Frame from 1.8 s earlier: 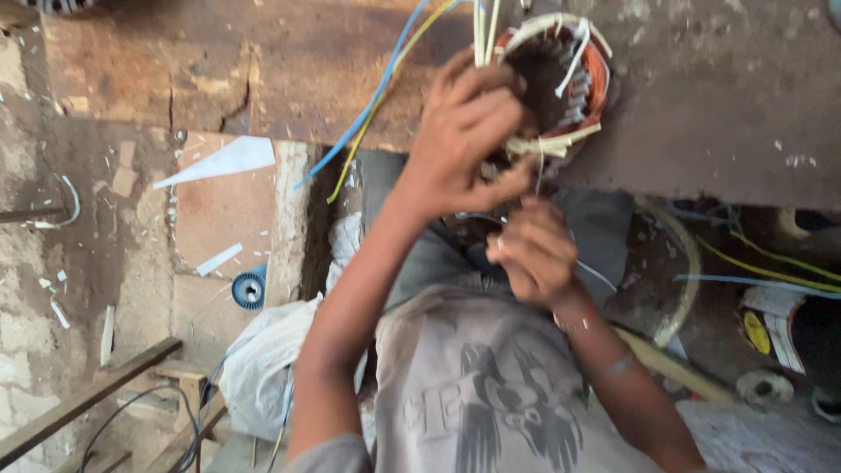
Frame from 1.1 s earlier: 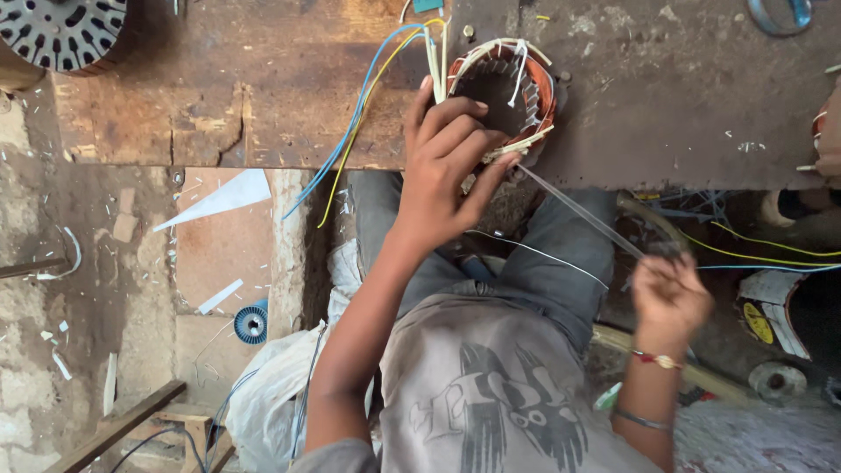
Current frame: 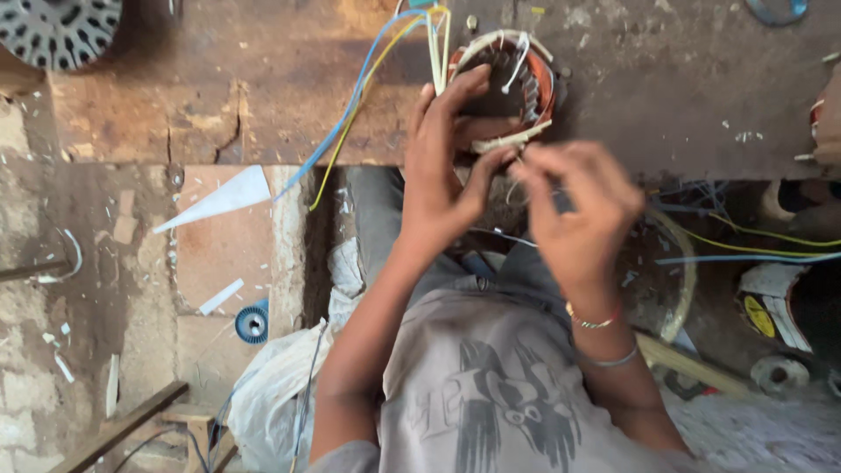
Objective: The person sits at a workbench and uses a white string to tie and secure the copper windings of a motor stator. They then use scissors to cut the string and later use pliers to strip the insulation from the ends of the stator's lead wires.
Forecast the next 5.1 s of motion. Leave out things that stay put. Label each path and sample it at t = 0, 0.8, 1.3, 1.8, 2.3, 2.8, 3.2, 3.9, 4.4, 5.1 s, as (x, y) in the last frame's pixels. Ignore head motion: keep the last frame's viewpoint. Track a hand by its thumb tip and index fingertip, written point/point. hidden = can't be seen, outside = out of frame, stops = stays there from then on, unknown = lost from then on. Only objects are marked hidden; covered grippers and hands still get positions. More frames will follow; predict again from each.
white lacing string: (513, 192) (582, 226) (557, 175) (528, 203) (522, 176) (536, 191) (566, 226) (527, 203) (520, 189) (579, 218)
left hand: (508, 143)/(478, 67) (499, 144)/(487, 95) (502, 151)/(513, 106) (507, 160)/(512, 142) (510, 163)/(517, 129) (511, 154)/(510, 132) (513, 155)/(512, 133) (504, 160)/(517, 107) (511, 154)/(488, 72) (503, 153)/(492, 94)
right hand: (525, 160)/(533, 150) (657, 298)/(651, 296) (572, 233)/(551, 224) (539, 222)/(516, 219) (484, 249)/(497, 251) (552, 223)/(540, 227) (648, 263)/(644, 264) (571, 213)/(587, 216) (554, 158)/(555, 141) (670, 301)/(670, 305)

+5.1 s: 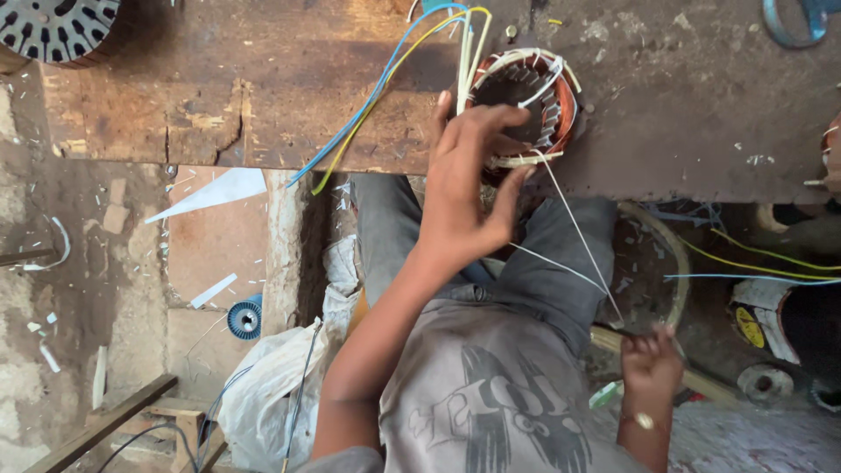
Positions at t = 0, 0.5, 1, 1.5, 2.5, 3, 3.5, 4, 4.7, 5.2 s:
white lacing string: (580, 234) (552, 203) (550, 121) (564, 108) (535, 187) (536, 212) (563, 225) (512, 251) (526, 175) (546, 216)
left hand: (517, 174)/(511, 118) (516, 171)/(533, 144) (538, 172)/(520, 154) (550, 165)/(540, 141) (501, 170)/(519, 154) (519, 164)/(535, 138) (535, 165)/(535, 143) (529, 166)/(527, 142) (534, 160)/(520, 114) (529, 165)/(530, 140)
right hand: (667, 319)/(666, 324) (549, 254)/(535, 241) outside/(574, 12) outside (530, 251)/(516, 251) (544, 256)/(535, 260) (671, 284)/(668, 285) (557, 201)/(562, 197) (561, 155)/(568, 139) (626, 269)/(614, 267)

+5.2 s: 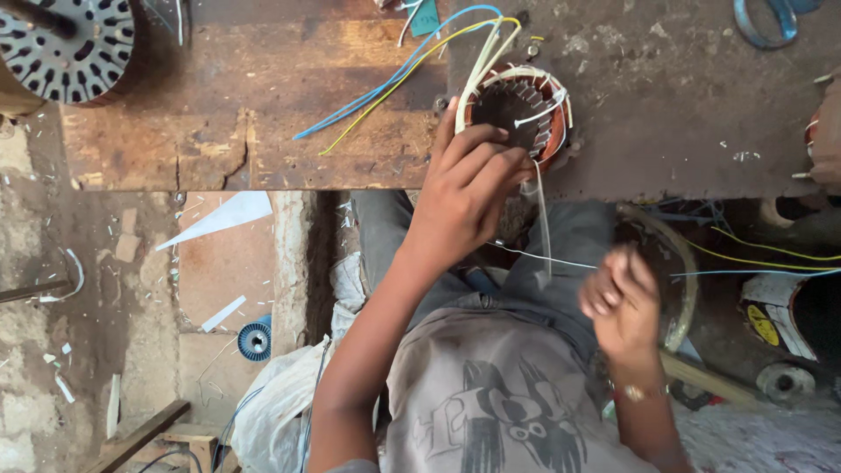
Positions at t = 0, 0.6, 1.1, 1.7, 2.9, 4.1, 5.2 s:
motor stator with copper windings and lead wires: (515, 118) (531, 129) (520, 127) (530, 141) (492, 126) (488, 128) (487, 112)
white lacing string: (544, 223) (537, 219) (557, 158) (529, 208) (512, 254) (569, 213) (496, 184)
left hand: (522, 176)/(521, 153) (520, 182)/(522, 169) (498, 195)/(528, 165) (516, 204)/(521, 178) (497, 182)/(506, 141) (472, 191)/(488, 191) (489, 171)/(483, 148)
right hand: (626, 272)/(615, 270) (537, 260)/(509, 259) (560, 28)/(545, 81) (564, 264)/(536, 260) (558, 241)/(566, 237) (650, 260)/(654, 256) (465, 251)/(477, 250)

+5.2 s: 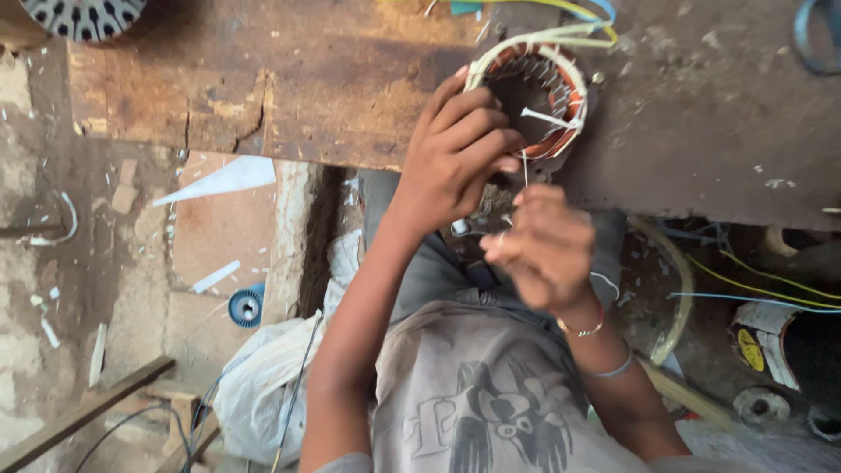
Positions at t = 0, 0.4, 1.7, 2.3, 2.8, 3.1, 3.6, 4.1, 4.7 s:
motor stator with copper windings and lead wires: (527, 100) (528, 104) (524, 103) (516, 112) (528, 116) (542, 115) (547, 110) (546, 115) (545, 104)
white lacing string: (526, 176) (520, 199) (520, 184) (545, 142) (513, 216) (512, 192) (514, 205) (534, 228) (554, 206)
left hand: (520, 162)/(516, 138) (523, 166)/(521, 146) (522, 162)/(533, 114) (516, 160)/(505, 106) (528, 172)/(513, 141) (522, 171)/(522, 130) (514, 161)/(516, 129) (527, 188)/(533, 149) (537, 172)/(524, 152)
right hand: (485, 241)/(498, 242) (491, 258)/(491, 252) (544, 200)/(543, 194) (727, 71)/(714, 80) (547, 241)/(543, 237) (480, 251)/(471, 207) (506, 259)/(489, 234) (530, 247)/(512, 236) (561, 231)/(559, 233)

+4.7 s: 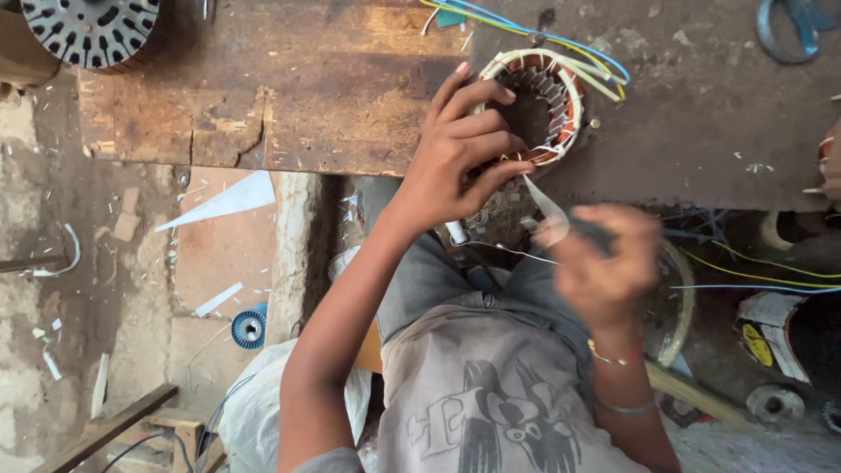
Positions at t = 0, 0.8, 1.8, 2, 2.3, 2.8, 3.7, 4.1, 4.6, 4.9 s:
white lacing string: (545, 204) (525, 207) (514, 220) (512, 207) (519, 186) (506, 192) (518, 219) (536, 190) (558, 211) (539, 197)
twisted copper wire needle: hidden (549, 196) (549, 217) (534, 198) (548, 192) (584, 178) hidden hidden (483, 277) hidden
left hand: (527, 172)/(514, 154) (526, 163)/(525, 147) (508, 162)/(522, 158) (520, 164)/(524, 116) (522, 151)/(507, 76) (523, 157)/(517, 103) (513, 154)/(525, 144) (505, 163)/(523, 150) (524, 165)/(533, 154) (534, 173)/(541, 146)
right hand: (553, 228)/(550, 230) (567, 225)/(576, 225) (562, 236)/(576, 237) (545, 214)/(555, 215) (538, 174)/(546, 171) (751, 258)/(732, 244) (566, 252)/(585, 215) (543, 220)/(529, 230) (583, 219)/(550, 229) (522, 281)/(525, 282)

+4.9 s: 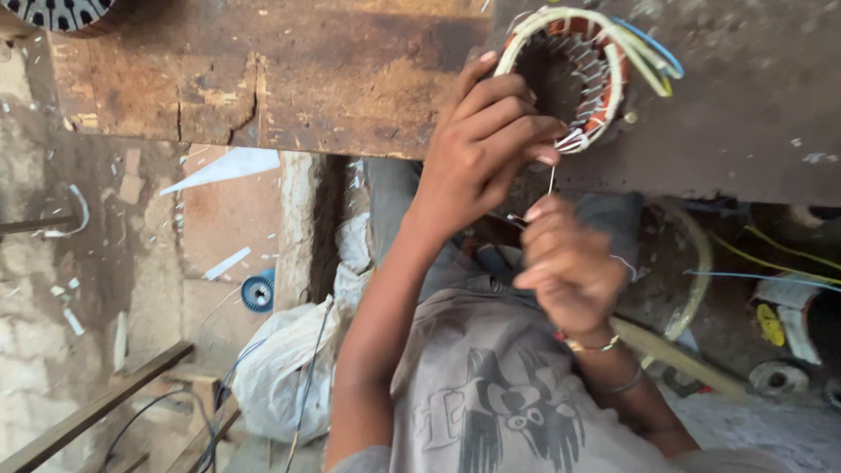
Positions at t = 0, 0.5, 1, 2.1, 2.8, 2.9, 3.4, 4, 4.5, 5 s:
motor stator with copper windings and lead wires: (562, 81) (546, 81) (546, 81) (546, 79) (547, 81) (546, 83) (540, 84) (541, 85) (541, 85) (538, 73)
white lacing string: (552, 181) (559, 170) (565, 168) (631, 174) (530, 195) (537, 162) (548, 173) (539, 161) (554, 183) (560, 120)
left hand: (546, 155)/(556, 125) (516, 198)/(522, 185) (506, 194)/(516, 166) (531, 148)/(529, 127) (530, 158)/(546, 134) (530, 150)/(543, 116) (526, 155)/(524, 81) (525, 154)/(534, 117) (524, 156)/(545, 121) (549, 145)/(540, 121)
right hand: (531, 271)/(534, 271) (591, 274)/(557, 261) (629, 254)/(580, 251) outside/(835, 215) (559, 176)/(567, 178) (554, 179)/(553, 173) (570, 110)/(583, 113) (556, 175)/(566, 177) (560, 228)/(544, 229) outside/(538, 34)

